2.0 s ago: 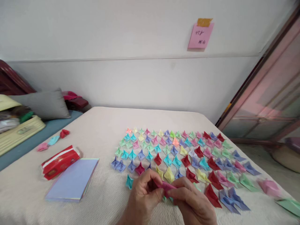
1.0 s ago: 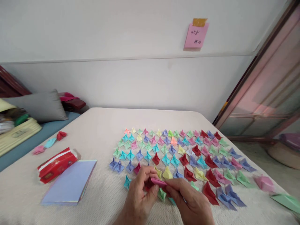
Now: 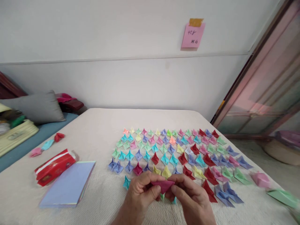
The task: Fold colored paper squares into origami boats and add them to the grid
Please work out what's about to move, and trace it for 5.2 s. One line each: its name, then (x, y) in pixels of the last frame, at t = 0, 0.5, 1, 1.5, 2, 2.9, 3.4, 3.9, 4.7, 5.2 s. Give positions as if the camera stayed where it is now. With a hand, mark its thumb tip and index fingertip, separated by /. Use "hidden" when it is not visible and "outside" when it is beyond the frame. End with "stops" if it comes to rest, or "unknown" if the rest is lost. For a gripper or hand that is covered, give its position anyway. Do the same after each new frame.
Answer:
magenta origami paper boat: (164, 186) (165, 189) (164, 188) (162, 186) (161, 186) (160, 192) (162, 181) (160, 178) (164, 182) (163, 180)
left hand: (162, 186)/(167, 181) (164, 190)/(169, 187) (162, 188)/(170, 185) (162, 185)/(163, 182) (164, 184)/(162, 189) (160, 181)/(156, 193) (165, 185)/(161, 194) (161, 180)/(162, 188) (156, 181)/(159, 187) (156, 181)/(157, 189)
right hand: (170, 184)/(168, 182) (173, 185)/(172, 189) (167, 181)/(167, 181) (168, 183)/(168, 188) (164, 184)/(164, 194) (162, 186)/(164, 199) (167, 178)/(168, 188) (166, 178)/(170, 193) (165, 185)/(169, 189) (164, 182)/(169, 188)

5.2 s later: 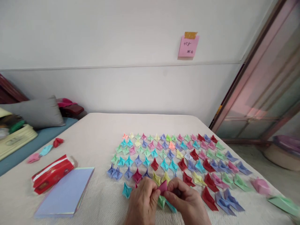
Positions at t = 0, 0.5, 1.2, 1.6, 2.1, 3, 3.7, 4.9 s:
magenta origami paper boat: (163, 187) (166, 192) (164, 200) (163, 196) (162, 192) (162, 196) (162, 198) (160, 194)
left hand: (156, 188)/(157, 196) (167, 203)/(160, 198) (169, 212)/(163, 199) (164, 201)/(160, 202) (159, 197)/(158, 199) (170, 210)/(165, 208) (166, 201)/(162, 205) (157, 190)/(161, 198)
right hand: (163, 189)/(168, 195) (165, 195)/(168, 197) (166, 201)/(167, 201) (163, 199)/(167, 202) (162, 197)/(165, 199) (165, 201)/(168, 209) (160, 200)/(166, 212) (159, 194)/(162, 195)

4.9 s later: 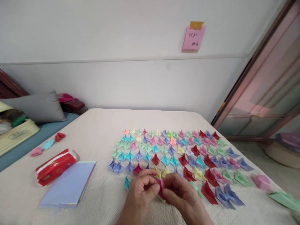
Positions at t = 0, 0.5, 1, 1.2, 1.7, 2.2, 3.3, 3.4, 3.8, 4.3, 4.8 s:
magenta origami paper boat: (161, 187) (161, 188) (163, 195) (163, 191) (164, 185) (163, 185) (163, 182) (163, 183) (165, 185) (164, 186) (167, 191)
left hand: (158, 183)/(162, 192) (159, 182)/(162, 193) (162, 187)/(164, 198) (161, 185)/(164, 198) (165, 192)/(165, 196) (161, 185)/(157, 186) (160, 185)/(156, 185) (160, 186)/(156, 185) (162, 189)/(160, 188) (161, 189)/(160, 191) (164, 190)/(165, 192)
right hand: (161, 187)/(164, 188) (161, 190)/(162, 186) (162, 193)/(168, 197) (162, 191)/(163, 191) (165, 190)/(168, 198) (161, 188)/(163, 200) (162, 184)/(162, 189) (163, 185)/(165, 182) (162, 188)/(165, 187) (160, 188)/(164, 193) (166, 190)/(169, 190)

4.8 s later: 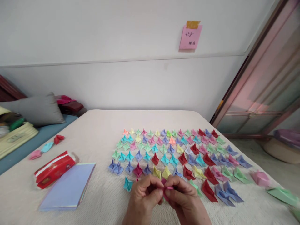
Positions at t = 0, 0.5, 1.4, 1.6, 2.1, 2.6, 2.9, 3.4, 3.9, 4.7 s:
magenta origami paper boat: (166, 190) (163, 186) (163, 186) (164, 187) (162, 183) (159, 181) (159, 183) (163, 191) (161, 178) (163, 186)
left hand: (163, 190)/(164, 191) (159, 187)/(163, 193) (164, 185)/(162, 195) (163, 182)/(162, 198) (169, 186)/(165, 198) (165, 184)/(165, 191) (164, 183)/(166, 192) (162, 181)/(163, 199) (159, 179)/(158, 183) (165, 188)/(164, 189)
right hand: (165, 190)/(168, 189) (167, 189)/(166, 188) (168, 187)/(169, 188) (167, 187)/(171, 192) (166, 183)/(171, 187) (163, 182)/(165, 187) (164, 182)/(164, 186) (163, 187)/(170, 190) (164, 186)/(167, 178) (161, 186)/(165, 193)

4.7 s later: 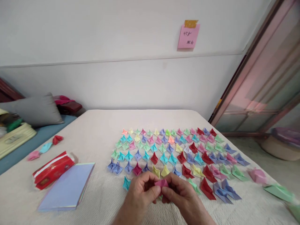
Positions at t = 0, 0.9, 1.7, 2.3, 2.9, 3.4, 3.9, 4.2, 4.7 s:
magenta origami paper boat: (161, 184) (163, 189) (163, 193) (164, 189) (162, 189) (163, 191) (159, 185) (160, 188) (159, 184)
left hand: (164, 186)/(162, 187) (163, 183)/(163, 187) (161, 184)/(162, 188) (164, 191)/(160, 192) (164, 193)/(164, 186) (161, 189)/(162, 199) (160, 183)/(160, 195) (160, 188)/(161, 200) (161, 184)/(160, 197)
right hand: (160, 185)/(163, 192) (163, 184)/(165, 188) (165, 188)/(167, 189) (166, 190)/(168, 197) (166, 188)/(163, 192) (166, 188)/(168, 199) (164, 186)/(164, 194) (165, 189)/(170, 204) (165, 185)/(169, 198)

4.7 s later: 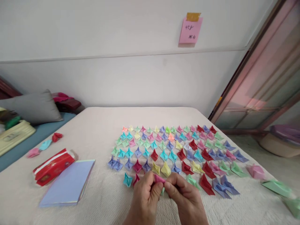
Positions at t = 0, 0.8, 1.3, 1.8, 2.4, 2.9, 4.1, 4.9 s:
magenta origami paper boat: (159, 180) (159, 180) (157, 179) (161, 177) (162, 178) (162, 178) (207, 158) (238, 183)
left hand: (161, 180)/(160, 192) (158, 176)/(160, 175) (155, 169)/(157, 179) (162, 183)/(167, 187) (152, 173)/(148, 177) (156, 174)/(151, 162) (148, 161)/(146, 160) (153, 170)/(152, 173)
right hand: (165, 181)/(169, 194) (163, 174)/(165, 189) (165, 184)/(159, 179) (167, 184)/(161, 185) (177, 178)/(177, 180) (173, 180)/(171, 182) (219, 162)/(217, 164) (245, 185)/(245, 186)

